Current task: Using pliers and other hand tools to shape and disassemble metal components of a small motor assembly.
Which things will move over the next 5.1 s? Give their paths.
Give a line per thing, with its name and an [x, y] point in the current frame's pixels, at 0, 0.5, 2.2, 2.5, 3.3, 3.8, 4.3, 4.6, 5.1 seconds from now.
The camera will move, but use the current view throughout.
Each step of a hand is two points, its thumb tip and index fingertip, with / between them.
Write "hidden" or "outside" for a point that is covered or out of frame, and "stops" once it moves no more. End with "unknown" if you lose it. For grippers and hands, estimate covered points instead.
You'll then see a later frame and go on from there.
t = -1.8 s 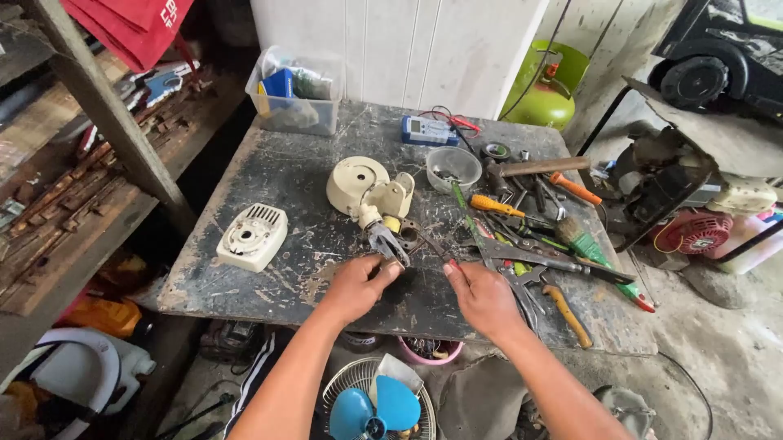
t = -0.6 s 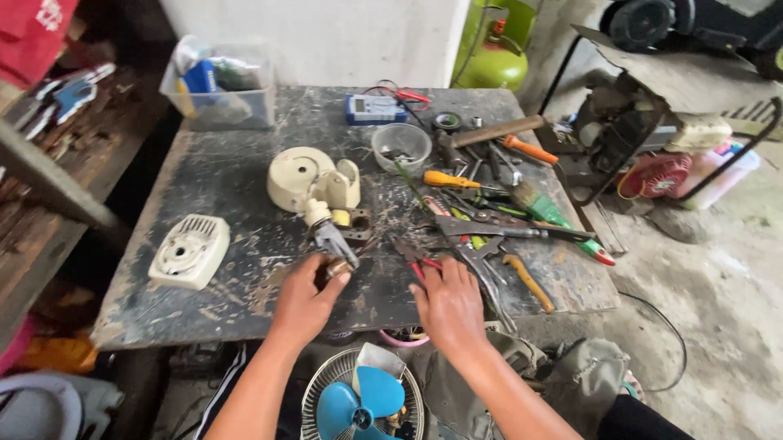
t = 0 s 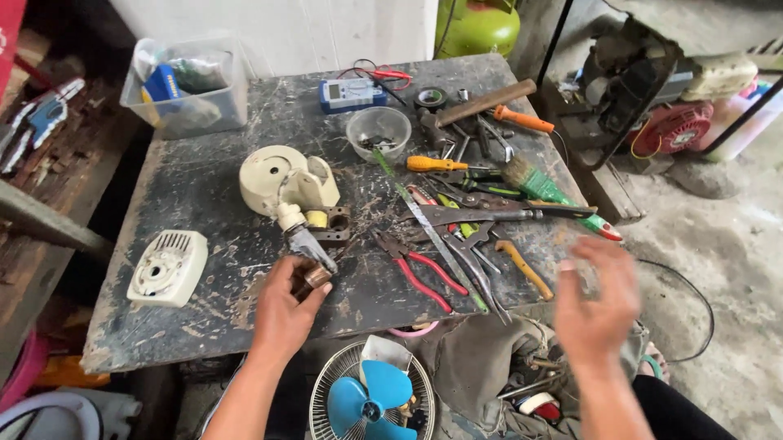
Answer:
white bottle with red nozzle: hidden hidden [644, 261] [439, 315] [397, 314] [396, 316] [394, 314] [407, 305] [407, 307]
left hand: [327, 286]/[316, 272] [323, 285]/[312, 271] [323, 256]/[315, 268] [320, 265]/[315, 279] stops
right hand: [569, 260]/[571, 253] [703, 322]/[708, 310] [608, 265]/[638, 260] [436, 328]/[436, 289] [387, 324]/[400, 292] [383, 325]/[400, 297] [381, 324]/[403, 302] [393, 314]/[414, 285] [393, 315]/[419, 290]

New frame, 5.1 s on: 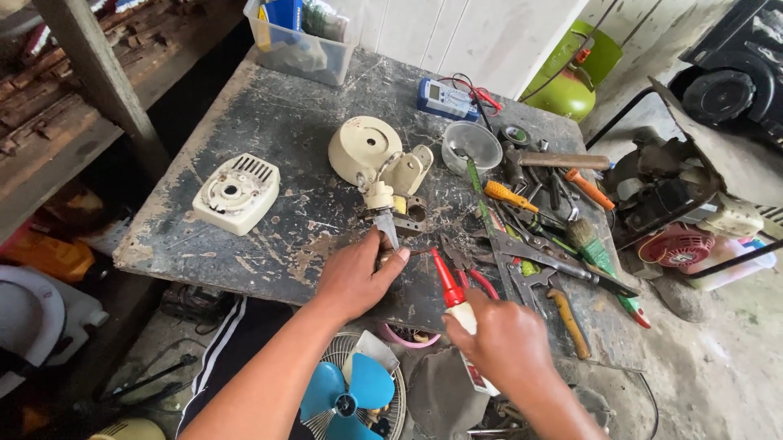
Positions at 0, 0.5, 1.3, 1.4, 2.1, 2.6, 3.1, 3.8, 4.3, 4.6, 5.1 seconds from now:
left hand: [405, 252]/[386, 258] [405, 253]/[386, 258] [405, 253]/[385, 259] [405, 253]/[386, 260] [405, 253]/[385, 260] [411, 277]/[388, 257] [393, 278]/[383, 254] stops

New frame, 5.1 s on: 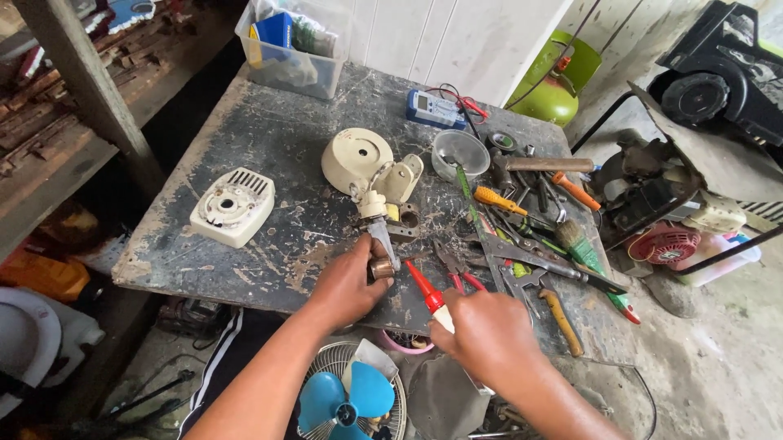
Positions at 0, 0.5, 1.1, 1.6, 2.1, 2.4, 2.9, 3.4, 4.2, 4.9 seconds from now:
white bottle with red nozzle: [443, 318] [459, 311] [456, 314] [438, 319] [441, 319] [456, 316] [451, 316] [450, 319] [478, 335] hidden
left hand: [390, 282]/[379, 262] [390, 283]/[379, 262] [390, 281]/[379, 263] [390, 281]/[380, 263] [391, 277]/[382, 268] [390, 270]/[383, 263] [392, 283]/[378, 262] [388, 268]/[378, 273] [392, 272]/[381, 266] [375, 270]/[373, 253]
right hand: [435, 327]/[463, 319] [450, 321]/[478, 311] [446, 326]/[473, 312] [429, 325]/[457, 318] [433, 327]/[461, 323] [443, 324]/[471, 315] [442, 323]/[470, 314] [437, 323]/[468, 318] [466, 330]/[482, 304] [588, 376]/[585, 370]

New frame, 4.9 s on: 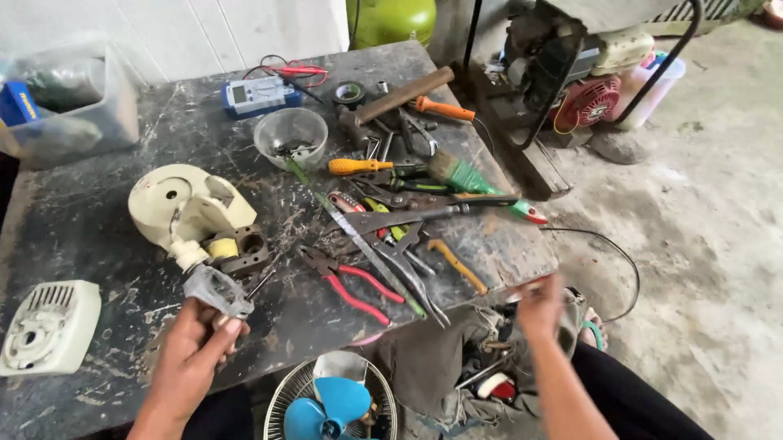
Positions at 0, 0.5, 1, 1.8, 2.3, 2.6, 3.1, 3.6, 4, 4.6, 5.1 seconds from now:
green hacksaw blade: [356, 237] [356, 237] [356, 237] [342, 223] [293, 316] [288, 321] [297, 327] [298, 309] [273, 323] [294, 324] [282, 332]
metal motor bracket with rotor: [219, 297] [218, 286] [224, 288] [219, 293] [220, 295] [230, 298] [229, 299] [237, 296] stops
left hand: [233, 317]/[233, 295] [231, 308]/[226, 276] [242, 312]/[234, 282] [248, 322]/[228, 302] [239, 323]/[224, 316] [246, 329]/[227, 315] [245, 330]/[229, 324] [250, 328]/[227, 297] [247, 323]/[230, 297] [241, 323]/[226, 305] [231, 317]/[238, 315]
right hand: [547, 283]/[542, 278] [455, 302]/[475, 288] [489, 308]/[515, 294] [366, 255]/[380, 249] [319, 355]/[316, 320] [308, 360]/[307, 323] [308, 349]/[305, 305] [310, 342]/[299, 301] [305, 351]/[288, 315] [313, 347]/[299, 309] [312, 361]/[296, 320]

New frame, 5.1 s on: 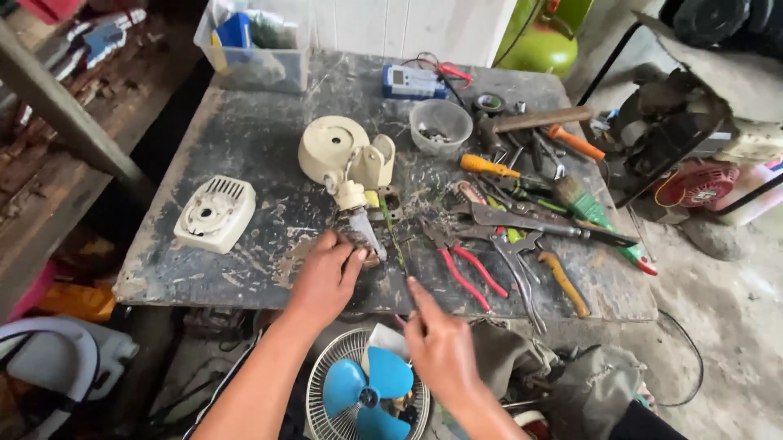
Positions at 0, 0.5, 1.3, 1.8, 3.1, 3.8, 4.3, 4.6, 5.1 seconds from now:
green hacksaw blade: [409, 277] [406, 278] [410, 279] [411, 278] [477, 216] stops
metal motor bracket with rotor: [363, 236] [364, 235] [366, 232] [364, 233] [353, 226] [350, 224] [354, 228] [355, 226] [357, 221]
left hand: [361, 253]/[357, 255] [360, 247]/[356, 259] [367, 256]/[352, 241] [365, 254]/[354, 247] [361, 249]/[363, 240] [359, 244]/[360, 226] [360, 255]/[355, 217] [363, 253]/[361, 226] [368, 249]/[366, 241]
right hand: [421, 313]/[418, 273] [422, 311]/[418, 271] [420, 309]/[416, 273] [423, 306]/[420, 272] [389, 268]/[396, 230] [375, 244]/[365, 232] [382, 243]/[370, 234] [379, 244]/[370, 237] [385, 244]/[375, 231]

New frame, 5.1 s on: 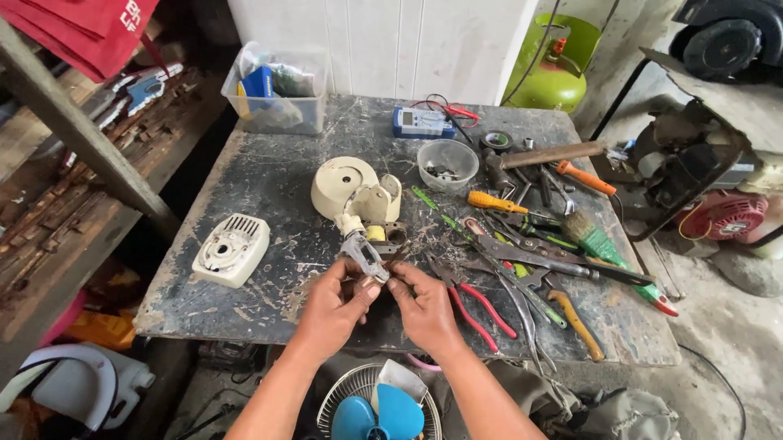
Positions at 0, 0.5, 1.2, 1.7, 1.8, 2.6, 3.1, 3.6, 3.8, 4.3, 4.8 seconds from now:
red-handled pliers: [466, 295] [466, 295] [466, 295] [466, 295] [466, 295] [453, 283] [422, 307] [451, 265] [531, 250] [428, 286] [442, 253]
left hand: [375, 286]/[373, 278] [390, 286]/[379, 269] [382, 280]/[377, 267] [386, 280]/[379, 266] [389, 279]/[379, 266] [384, 288]/[369, 277] stops
right hand: [391, 281]/[382, 268] [397, 276]/[391, 260] [394, 278]/[383, 267] [394, 280]/[383, 271] [395, 280]/[383, 271] [457, 307]/[473, 306] [418, 321]/[425, 322] [464, 295]/[450, 277] [481, 282]/[478, 264] [449, 309]/[430, 304] [423, 290]/[420, 272]

